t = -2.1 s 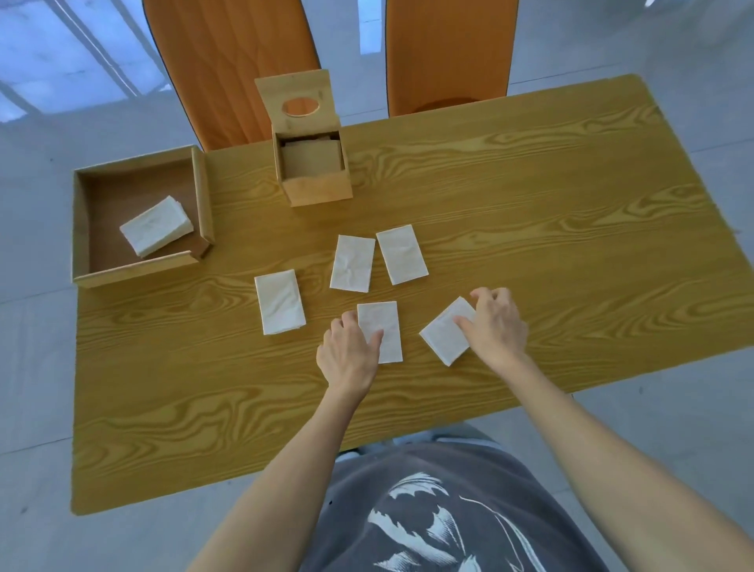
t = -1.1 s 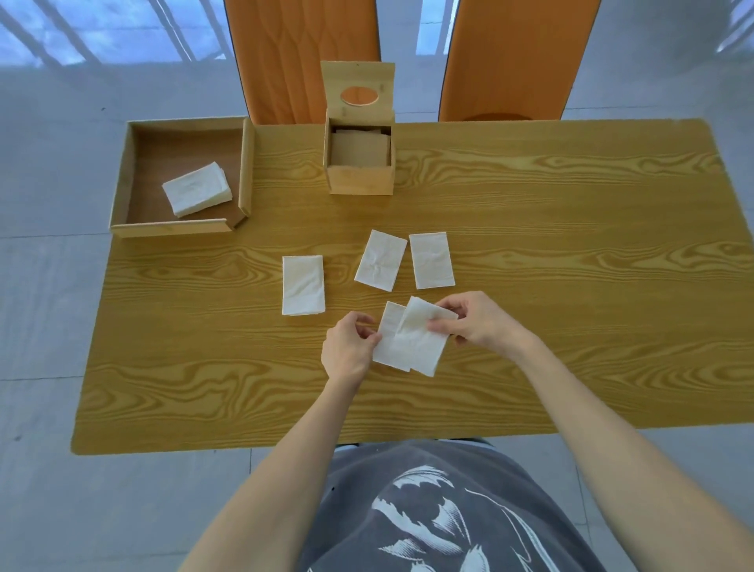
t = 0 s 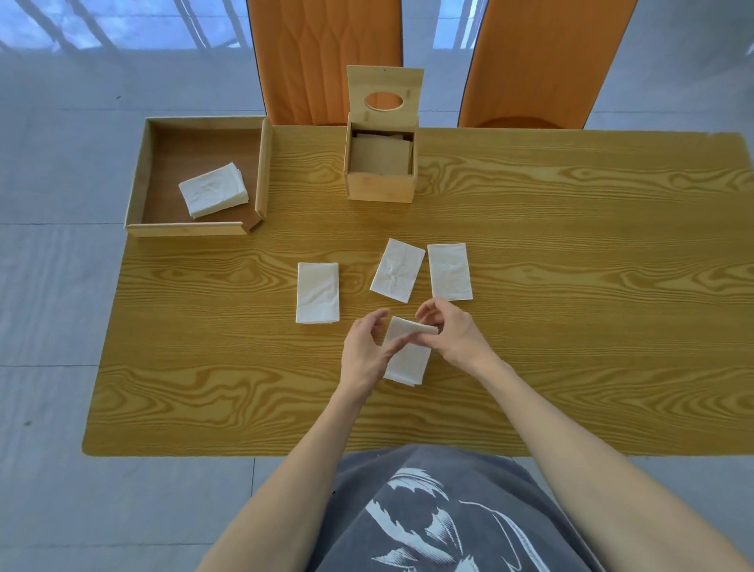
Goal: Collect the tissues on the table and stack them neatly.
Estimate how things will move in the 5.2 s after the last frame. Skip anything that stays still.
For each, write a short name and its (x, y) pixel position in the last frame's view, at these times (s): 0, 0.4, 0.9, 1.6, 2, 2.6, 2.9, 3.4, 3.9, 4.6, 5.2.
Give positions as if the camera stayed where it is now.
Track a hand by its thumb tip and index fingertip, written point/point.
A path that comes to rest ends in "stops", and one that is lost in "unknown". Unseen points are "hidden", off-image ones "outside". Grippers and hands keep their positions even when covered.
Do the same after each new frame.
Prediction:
white folded tissue: (405, 355) (398, 336) (392, 341) (388, 343) (391, 342) (390, 341) (389, 340) (386, 345) (378, 354) (365, 360) (322, 366)
white folded tissue: (408, 350) (399, 333) (392, 338) (388, 342) hidden hidden hidden hidden hidden hidden hidden
white folded tissue: (450, 271) (450, 271) (450, 271) (422, 315) (393, 338) (390, 340) (389, 339) (386, 344) (378, 354) hidden hidden
white folded tissue: (397, 270) (397, 270) (397, 270) (397, 270) (397, 270) (397, 269) (393, 269) (398, 276) (409, 297) (366, 358) (323, 364)
left hand: (411, 334)/(389, 311) (394, 324)/(391, 321) (382, 323)/(382, 323) (372, 327)/(382, 326) (384, 330)/(382, 325) (380, 330)/(376, 323) (379, 327)/(375, 323) (374, 331)/(372, 328) (362, 344)/(363, 338) (343, 347)/(357, 350) (312, 361)/(307, 352)
right hand: (407, 336)/(418, 321) (431, 287)/(441, 282) (451, 275)/(474, 275) (436, 323)/(437, 321) (404, 340)/(409, 341) (405, 271)/(428, 273) (396, 272)/(417, 275) (407, 280)/(417, 279) (414, 301)/(425, 287) (379, 353)/(383, 352) (342, 322)/(353, 317)

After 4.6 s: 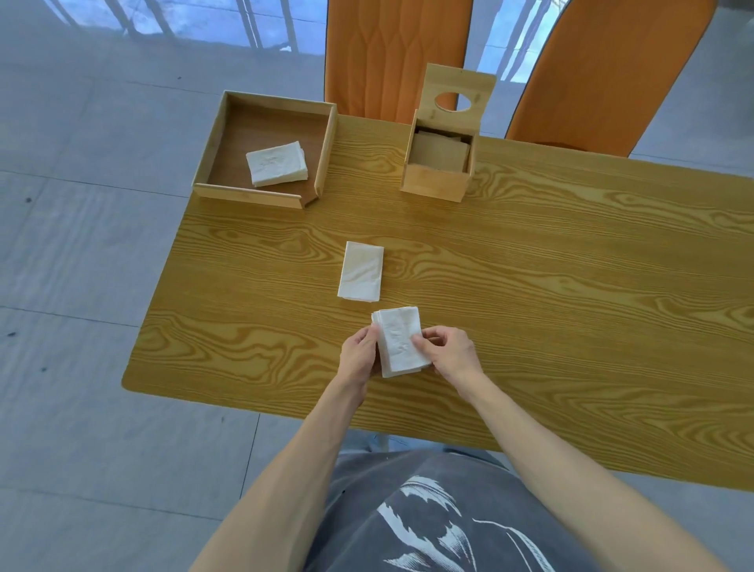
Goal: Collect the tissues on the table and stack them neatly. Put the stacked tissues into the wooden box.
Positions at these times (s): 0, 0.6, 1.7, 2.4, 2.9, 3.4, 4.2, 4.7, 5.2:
white folded tissue: (399, 342) (358, 341) (327, 329) (341, 323) (389, 277) (423, 252) (425, 254) (427, 247) (445, 151)
white folded tissue: (401, 340) (357, 339) (324, 328) hidden hidden hidden hidden hidden hidden
white folded tissue: (360, 271) (360, 271) (367, 272) (343, 318) (389, 276) hidden hidden hidden hidden
left hand: (382, 325)/(393, 330) (351, 334)/(345, 326) (314, 325)/(309, 318) (336, 311)/(330, 312) (383, 281)/(376, 271) (406, 265)/(409, 245) (406, 259)/(409, 241) (415, 242)/(413, 233) (431, 122)/(426, 123)
right hand: (414, 337)/(417, 337) (383, 301)/(393, 300) (381, 285)/(387, 280) (353, 325)/(362, 325) (403, 285)/(407, 281) (435, 259)/(440, 247) (441, 263)/(445, 247) (447, 248)/(451, 238) (474, 137)/(480, 140)

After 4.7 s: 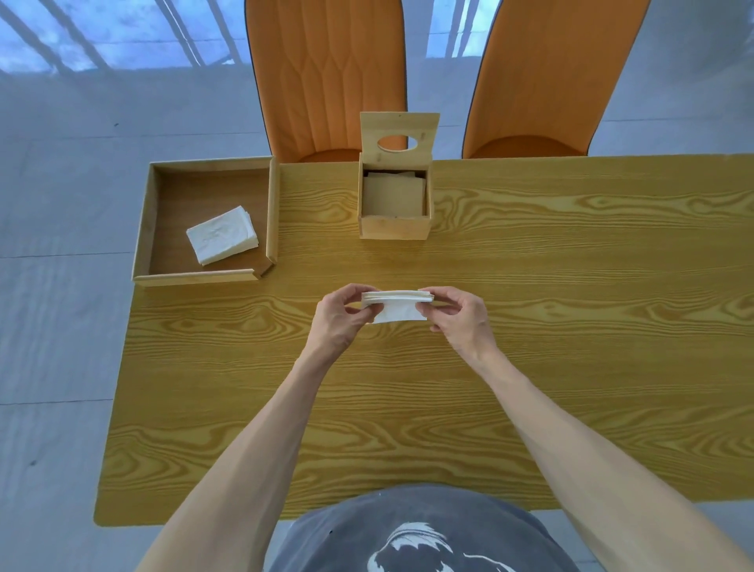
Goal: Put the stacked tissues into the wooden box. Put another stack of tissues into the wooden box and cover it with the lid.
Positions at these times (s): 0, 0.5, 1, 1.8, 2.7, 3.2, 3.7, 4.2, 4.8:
white folded tissue: (397, 305) (397, 200) (394, 191) stops
stack of white tissues: (222, 235) (222, 235) (222, 235) (222, 235) (222, 235) (220, 238) (211, 224) (216, 230) (257, 216)
left hand: (383, 306)/(379, 294) (375, 175)/(370, 174) (371, 162)/(366, 162) (361, 205)/(350, 212) (176, 226)/(163, 233) (201, 240)/(190, 245) (195, 232)/(193, 220) (199, 236)/(197, 225) (233, 216)/(232, 207)
right hand: (418, 305)/(421, 292) (425, 183)/(432, 182) (417, 168)/(421, 173) (421, 194)/(422, 185) (235, 226)/(248, 221) (238, 227)/(244, 226) (223, 223)/(217, 210) (232, 231)/(230, 218) (274, 214)/(281, 204)

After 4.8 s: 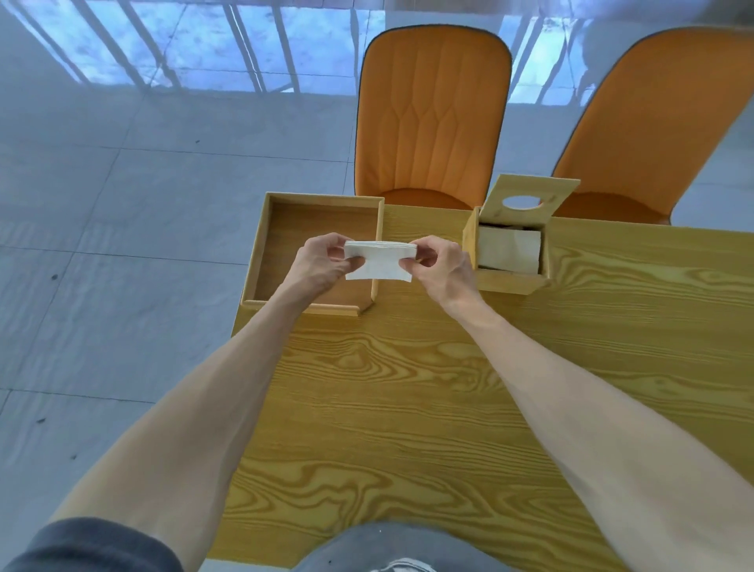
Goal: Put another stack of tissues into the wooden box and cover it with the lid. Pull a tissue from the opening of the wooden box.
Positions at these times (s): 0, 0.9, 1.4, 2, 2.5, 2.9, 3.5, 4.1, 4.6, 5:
stack of white tissues: (381, 259) (519, 247) (515, 247) (514, 253) (514, 253) hidden hidden hidden hidden hidden
wooden box lid with oval hole: (525, 200) (525, 200) (525, 200) (531, 199) (525, 230) (519, 241) stops
left hand: (363, 259)/(359, 249) (498, 228)/(488, 227) (495, 227)/(485, 222) (517, 160)/(506, 175) (504, 234)/(482, 216) (494, 256)/(475, 229) (494, 259)/(487, 222) (504, 258)/(489, 214) stops
right hand: (402, 260)/(406, 251) (552, 235)/(560, 231) (548, 235)/(552, 232) (587, 165)/(576, 197) (561, 239)/(568, 232) (547, 260)/(566, 243) (541, 252)/(551, 229) (511, 228)/(517, 230) (513, 235)/(517, 233) (521, 238)/(523, 232)

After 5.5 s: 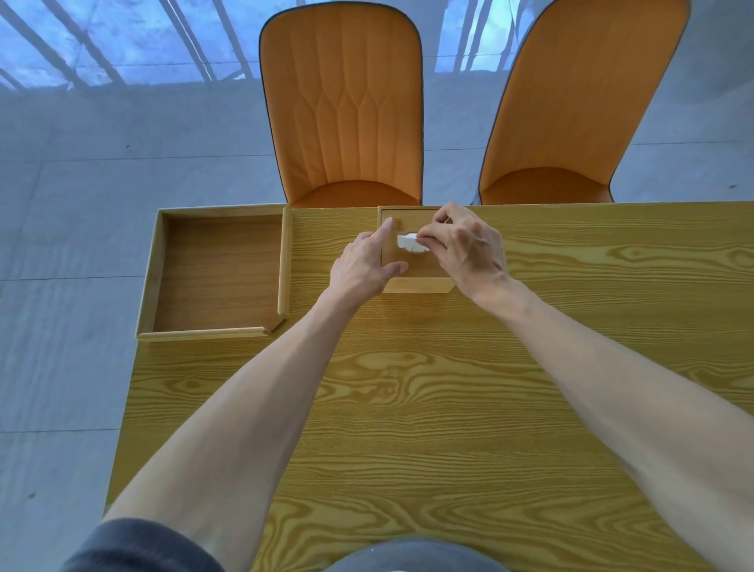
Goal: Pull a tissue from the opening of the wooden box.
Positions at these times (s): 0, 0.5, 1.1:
right hand: (425, 242)/(427, 238) (431, 235)/(434, 231) (429, 235)/(437, 217)

